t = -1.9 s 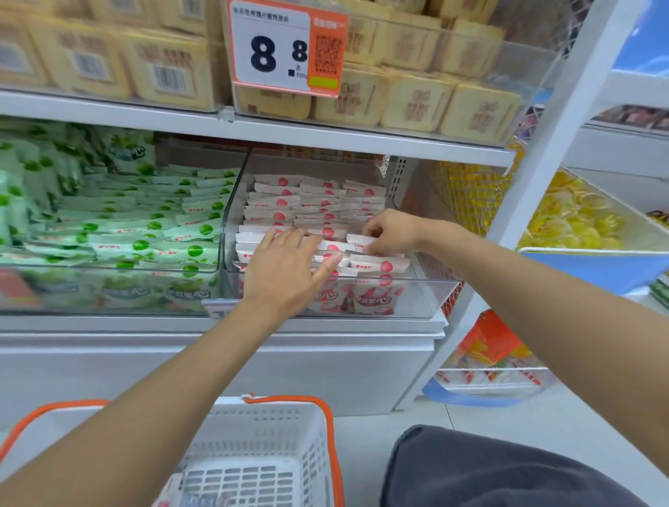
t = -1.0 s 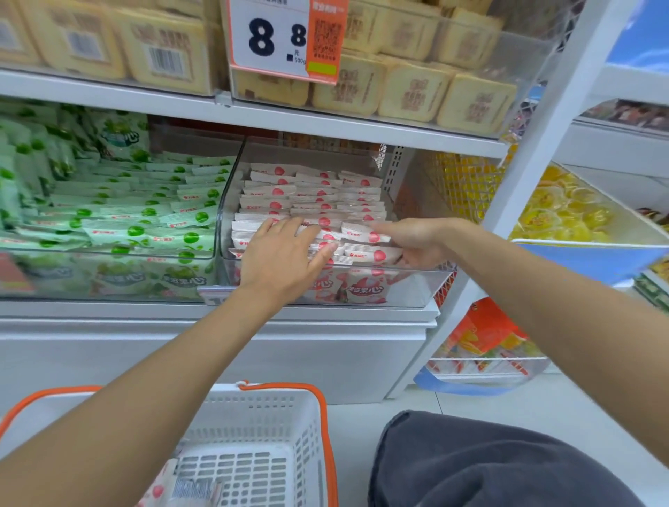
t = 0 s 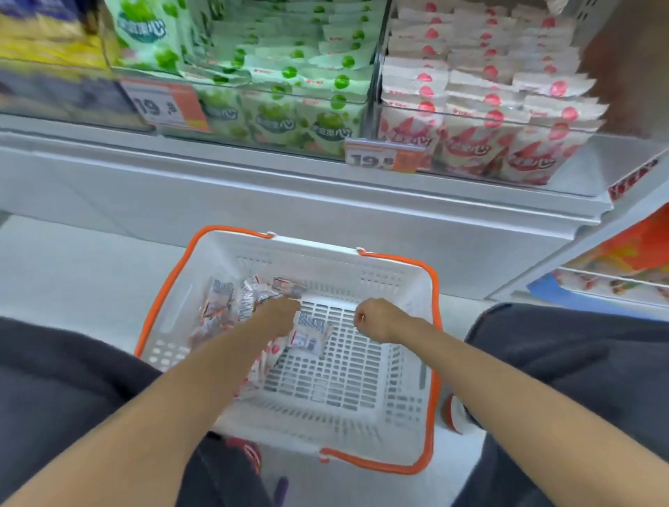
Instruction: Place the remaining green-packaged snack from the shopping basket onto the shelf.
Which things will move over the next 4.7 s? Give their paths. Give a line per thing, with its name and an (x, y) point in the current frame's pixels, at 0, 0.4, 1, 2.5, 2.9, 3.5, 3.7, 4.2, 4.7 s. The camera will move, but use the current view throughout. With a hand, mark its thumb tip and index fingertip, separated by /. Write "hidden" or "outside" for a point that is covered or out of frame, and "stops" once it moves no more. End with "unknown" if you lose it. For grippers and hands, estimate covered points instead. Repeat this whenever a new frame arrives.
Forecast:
pink and white snack packet: (308, 336) (318, 341) (399, 251) outside (606, 6) (574, 42) (562, 53) (570, 53) (575, 48)
left hand: (286, 321)/(296, 311) (289, 352)/(312, 326) (408, 230)/(399, 241) (557, 34)/(542, 8) (555, 32)/(531, 7) (560, 30)/(537, 13) (561, 30)/(528, 19) (558, 32)/(535, 13) (560, 18)/(541, 17)
right hand: (363, 324)/(364, 332) (380, 346)/(380, 354) (405, 274)/(406, 265) outside (590, 11)/outside (582, 43)/(578, 25) (565, 64)/(564, 49) (578, 41)/(583, 13) (590, 7)/(580, 14)

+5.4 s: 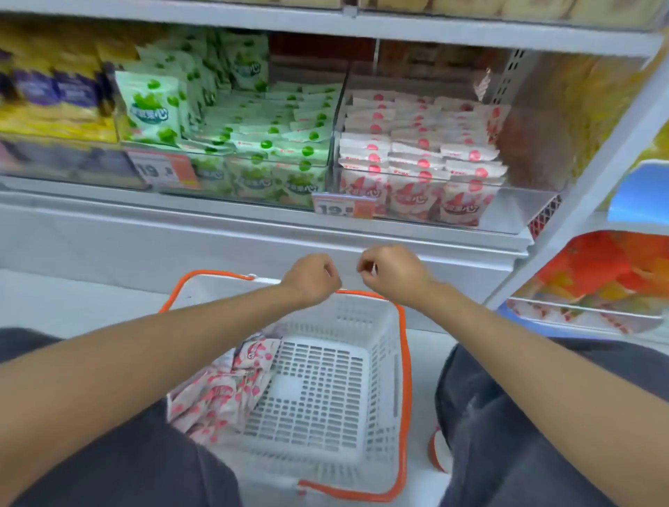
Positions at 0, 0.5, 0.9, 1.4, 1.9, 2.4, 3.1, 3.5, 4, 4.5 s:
pink and white snack packet: hidden hidden (262, 354) (339, 307) (385, 215) (461, 111) (511, 90) (502, 106) (489, 109) (491, 120)
left hand: (333, 280)/(335, 287) (251, 362)/(278, 345) (249, 358)/(272, 352) (350, 300)/(333, 298) (386, 249)/(382, 240) (404, 152)/(400, 126) (431, 113)/(424, 100) stops
right hand: (369, 273)/(361, 275) (348, 356)/(340, 356) (351, 355)/(342, 356) (337, 320)/(338, 303) (391, 199)/(378, 215) (468, 127)/(472, 125) (506, 98)/(512, 84) (506, 108)/(506, 101) (491, 128)/(492, 120) (490, 140)/(489, 124)

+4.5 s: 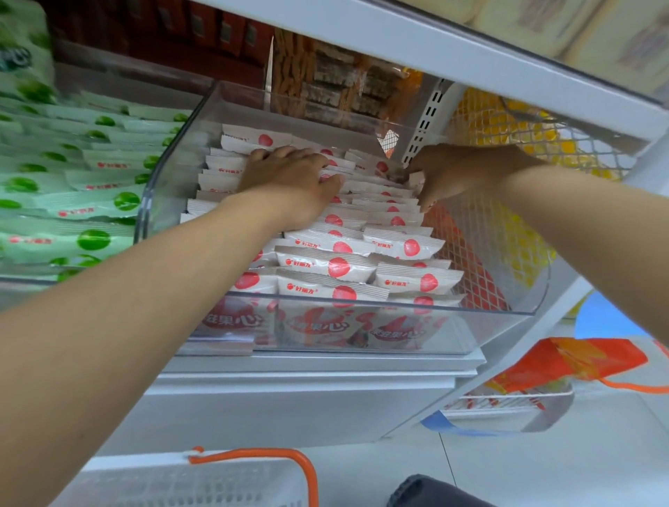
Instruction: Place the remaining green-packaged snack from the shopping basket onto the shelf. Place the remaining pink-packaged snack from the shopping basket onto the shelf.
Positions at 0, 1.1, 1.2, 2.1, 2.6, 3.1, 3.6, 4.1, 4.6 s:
pink and white snack packet: (416, 186) (425, 194) (425, 195) (420, 186) (432, 195) stops
pink and white snack packet: hidden hidden hidden hidden hidden hidden outside outside (261, 412)
left hand: (341, 171)/(328, 153) (340, 172)/(328, 154) (339, 172)/(327, 154) (342, 168)/(333, 155) (206, 414)/(198, 459) unknown
right hand: (416, 211)/(411, 189) (423, 193)/(417, 179) (424, 193)/(420, 178) (428, 173)/(415, 160) (281, 412)/(268, 411) outside outside outside (255, 444)/(265, 415)

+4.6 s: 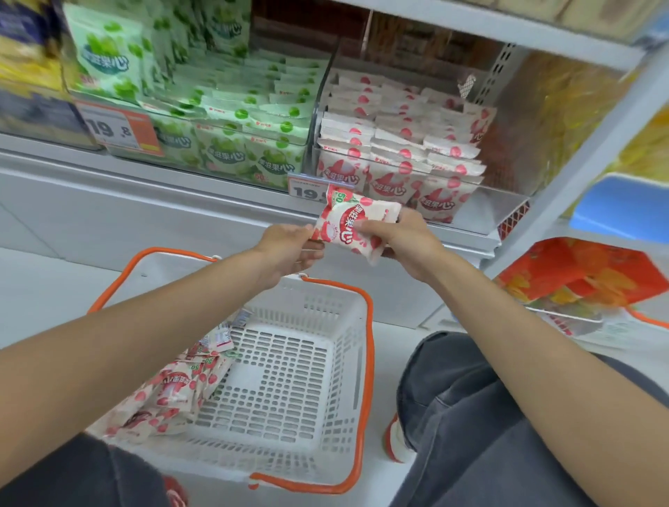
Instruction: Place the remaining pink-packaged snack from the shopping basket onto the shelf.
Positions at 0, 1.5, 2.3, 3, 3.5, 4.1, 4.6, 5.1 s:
pink and white snack packet: (355, 222) (488, 116) (481, 124) (475, 138) (477, 133) (480, 128) stops
left hand: (314, 225)/(323, 238) (445, 104)/(450, 105) (449, 104)/(446, 105) (446, 110)/(447, 102) (445, 110)/(447, 103) (329, 224)/(328, 223) unknown
right hand: (353, 230)/(358, 221) (502, 111)/(491, 109) (487, 119)/(482, 105) (475, 139)/(485, 127) (480, 123)/(474, 115) (362, 218)/(355, 216) (307, 323)/(301, 321) (309, 331)/(306, 318)

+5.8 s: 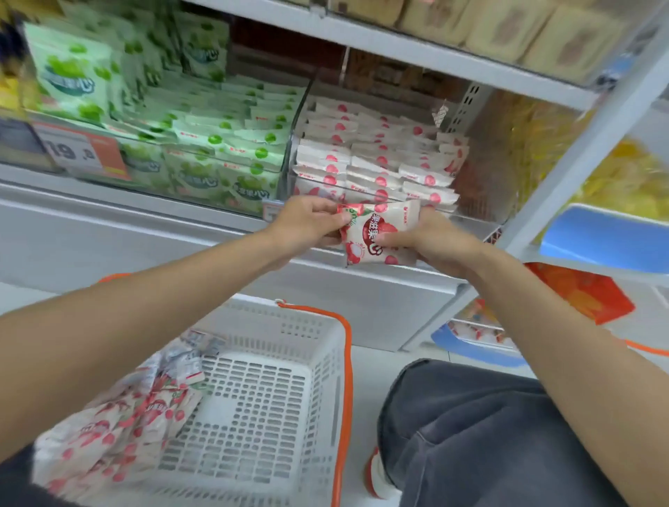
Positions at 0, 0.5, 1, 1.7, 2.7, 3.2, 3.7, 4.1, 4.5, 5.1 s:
pink and white snack packet: (378, 232) (481, 132) (453, 157) (449, 170) (455, 162) stops
pink and white snack packet: hidden hidden hidden hidden hidden hidden hidden (181, 373) (300, 323) (347, 269)
left hand: (350, 221)/(351, 219) (374, 145)/(361, 148) (376, 138)/(358, 159) (378, 139)/(363, 153) (350, 183)/(348, 191) (170, 372)/(172, 373) (143, 424)/(182, 410) (154, 413)/(176, 399) (298, 306)/(290, 323) (345, 282)/(332, 266)
right hand: (377, 246)/(372, 234) (494, 134)/(494, 120) (468, 148)/(455, 138) (448, 170)/(445, 142) (389, 182)/(382, 180) (282, 351)/(273, 351) (270, 381)/(263, 381) (283, 381)/(278, 378) (300, 328)/(300, 320) (353, 261)/(347, 262)

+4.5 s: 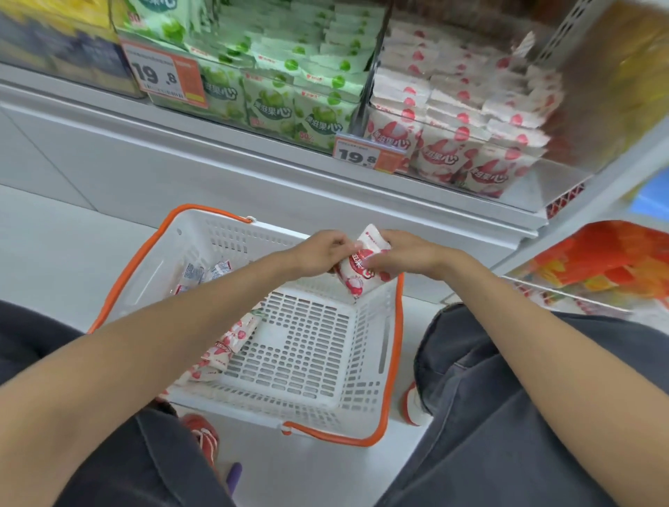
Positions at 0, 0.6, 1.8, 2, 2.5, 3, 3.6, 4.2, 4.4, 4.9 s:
pink and white snack packet: (362, 261) (418, 210) (551, 98) (539, 116) (538, 118) (549, 108) stops
pink and white snack packet: hidden hidden hidden hidden hidden hidden hidden (263, 327) (328, 283) (470, 163)
left hand: (361, 245)/(352, 260) (415, 223)/(399, 207) (461, 76)/(439, 87) (459, 76)/(439, 88) (460, 73)/(437, 89) (428, 128)/(426, 139) (226, 317)/(242, 310) (260, 316)/(263, 316) (332, 279)/(315, 270) (450, 105)/(446, 118)
right hand: (363, 266)/(361, 259) (426, 201)/(417, 203) (575, 93)/(560, 81) (558, 110)/(548, 97) (549, 111)/(547, 108) (467, 133)/(457, 132) (337, 307)/(326, 309) (339, 293)/(330, 289) (357, 282)/(349, 249) (490, 176)/(513, 175)

